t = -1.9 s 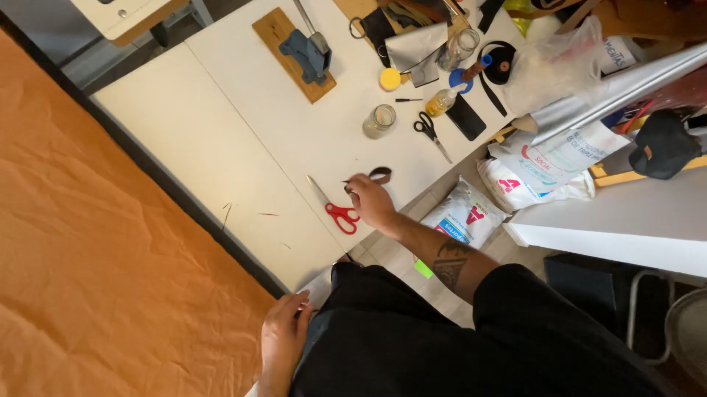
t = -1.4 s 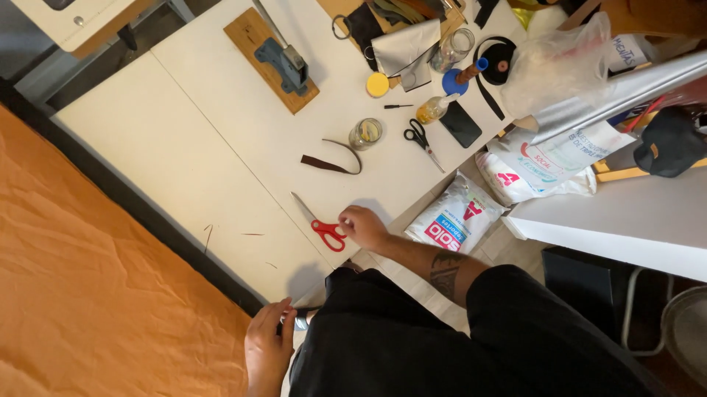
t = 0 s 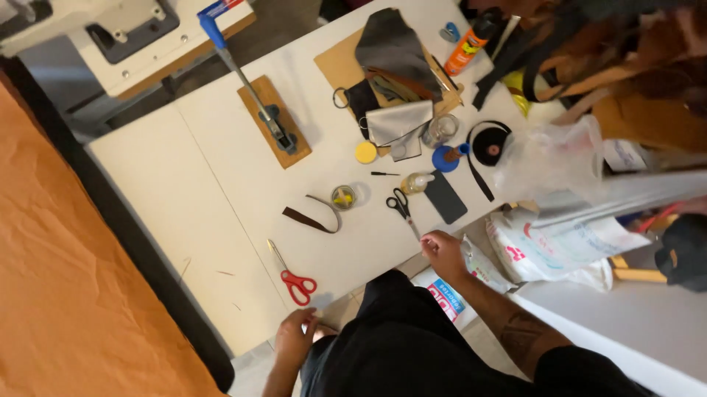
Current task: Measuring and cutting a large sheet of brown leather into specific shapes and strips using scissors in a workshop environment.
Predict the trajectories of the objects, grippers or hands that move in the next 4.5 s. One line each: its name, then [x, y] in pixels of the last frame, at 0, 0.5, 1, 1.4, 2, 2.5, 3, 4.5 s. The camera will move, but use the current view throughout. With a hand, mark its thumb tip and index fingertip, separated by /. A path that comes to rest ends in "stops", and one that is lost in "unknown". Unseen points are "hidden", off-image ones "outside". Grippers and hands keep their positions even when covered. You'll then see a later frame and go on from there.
red-handled scissors: [289, 278] [289, 273] [326, 253] [365, 150] [384, 118] [355, 143] [355, 143] hidden
thin leather slivers: [208, 272] [208, 272] [208, 272] [208, 272] [208, 272] [189, 273] hidden hidden
left hand: [316, 319]/[316, 310] [313, 280]/[279, 274] [332, 246]/[326, 255] [335, 242]/[325, 233] [314, 307]/[296, 303] [221, 265]/[189, 262] outside outside
right hand: [422, 243]/[421, 242] [427, 231]/[426, 228] [364, 249]/[353, 237] [367, 150]/[367, 149] [388, 104]/[401, 99] [348, 268]/[345, 264] [301, 298]/[300, 290] outside

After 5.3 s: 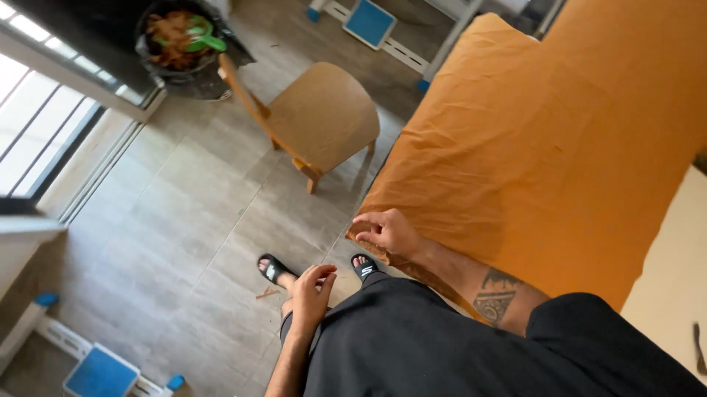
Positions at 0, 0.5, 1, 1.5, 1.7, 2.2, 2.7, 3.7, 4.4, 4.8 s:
left hand: [334, 273]/[336, 268] [201, 161]/[209, 162] [162, 82]/[168, 76] outside outside outside outside outside outside outside
right hand: [357, 236]/[353, 222] [243, 171]/[248, 170] [212, 62]/[214, 63] [204, 29]/[212, 32] [199, 23]/[207, 29] outside outside outside outside outside

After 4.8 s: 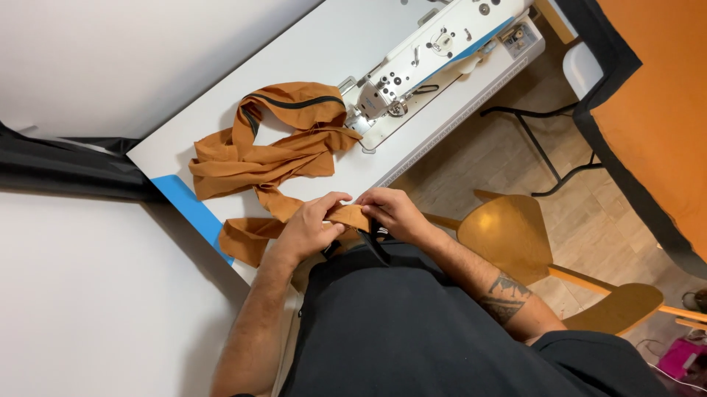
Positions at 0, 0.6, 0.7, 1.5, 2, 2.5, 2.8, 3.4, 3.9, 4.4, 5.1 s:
orange fabric strip with black zipper: [285, 165] [298, 156] [296, 157] [295, 163] [297, 158] [295, 165] [320, 178] [334, 180] [322, 171] [275, 166] [301, 176]
left hand: [339, 229]/[349, 204] [367, 202]/[371, 187] [368, 198]/[372, 188] [365, 198]/[376, 181] [369, 195]/[375, 197] [396, 221]/[383, 214] [323, 198]/[321, 194] [248, 153]/[259, 154] [198, 118]/[173, 112] [407, 220]/[422, 187] [413, 194]/[420, 188]
right hand: [360, 207]/[360, 210] [386, 190]/[384, 187] [378, 209]/[377, 184] [392, 202]/[396, 187] [380, 215]/[393, 184] [393, 216]/[393, 210] [436, 194]/[440, 198] [507, 180]/[508, 186] [544, 182]/[541, 185] [455, 218]/[448, 212] [503, 224]/[499, 221]

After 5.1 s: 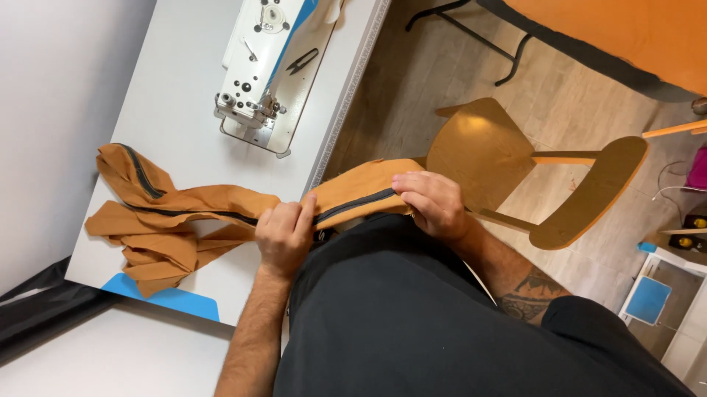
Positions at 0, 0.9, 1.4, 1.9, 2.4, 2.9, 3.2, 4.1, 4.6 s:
orange fabric strip with black zipper: [226, 216] [266, 249] [401, 184] [480, 114] [566, 51] outside outside outside outside
left hand: [307, 208]/[313, 196] [297, 249]/[282, 230] [155, 233]/[159, 224] [402, 122]/[404, 95] [576, 62]/[594, 7] outside outside outside outside
right hand: [400, 203]/[398, 199] [503, 216]/[497, 212] [690, 129]/[692, 127] [655, 133]/[651, 126] [619, 9]/[614, 11] outside outside outside outside

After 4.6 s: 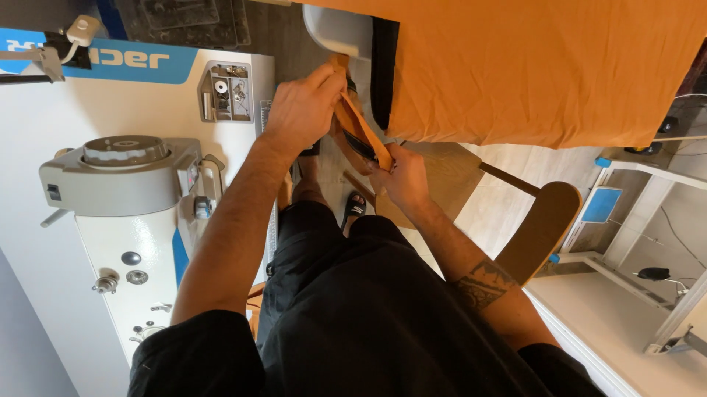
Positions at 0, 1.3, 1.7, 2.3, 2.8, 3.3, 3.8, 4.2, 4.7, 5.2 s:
orange fabric strip with black zipper: [357, 127] [350, 109] [353, 112] [335, 102] [329, 100] [331, 104] [340, 118] [338, 121] [341, 114] [359, 109]
left hand: [332, 90]/[336, 93] [387, 93]/[357, 65] [388, 102]/[359, 74] [389, 106]/[363, 79] [389, 109]/[363, 81] [377, 123]/[348, 93] [381, 123]/[349, 101] [378, 119]/[349, 96] [378, 105]/[350, 82] [351, 51]/[357, 32]
right hand: [369, 164]/[382, 166] [382, 151]/[390, 168] [379, 153]/[390, 170] [378, 153]/[391, 153] [372, 130]/[370, 152] [372, 157]/[370, 159] [391, 156]/[390, 162] [378, 143]/[385, 166] [388, 133]/[381, 150] [388, 132]/[380, 148]

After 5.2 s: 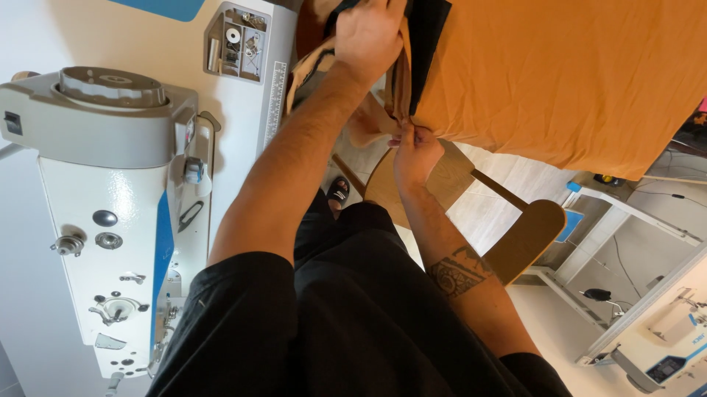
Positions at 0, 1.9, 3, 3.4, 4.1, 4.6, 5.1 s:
orange fabric strip with black zipper: [381, 88] [390, 79] [388, 285] outside outside outside outside
right hand: [407, 119]/[395, 135] [408, 124]/[398, 134] [410, 314]/[412, 310] outside outside outside outside

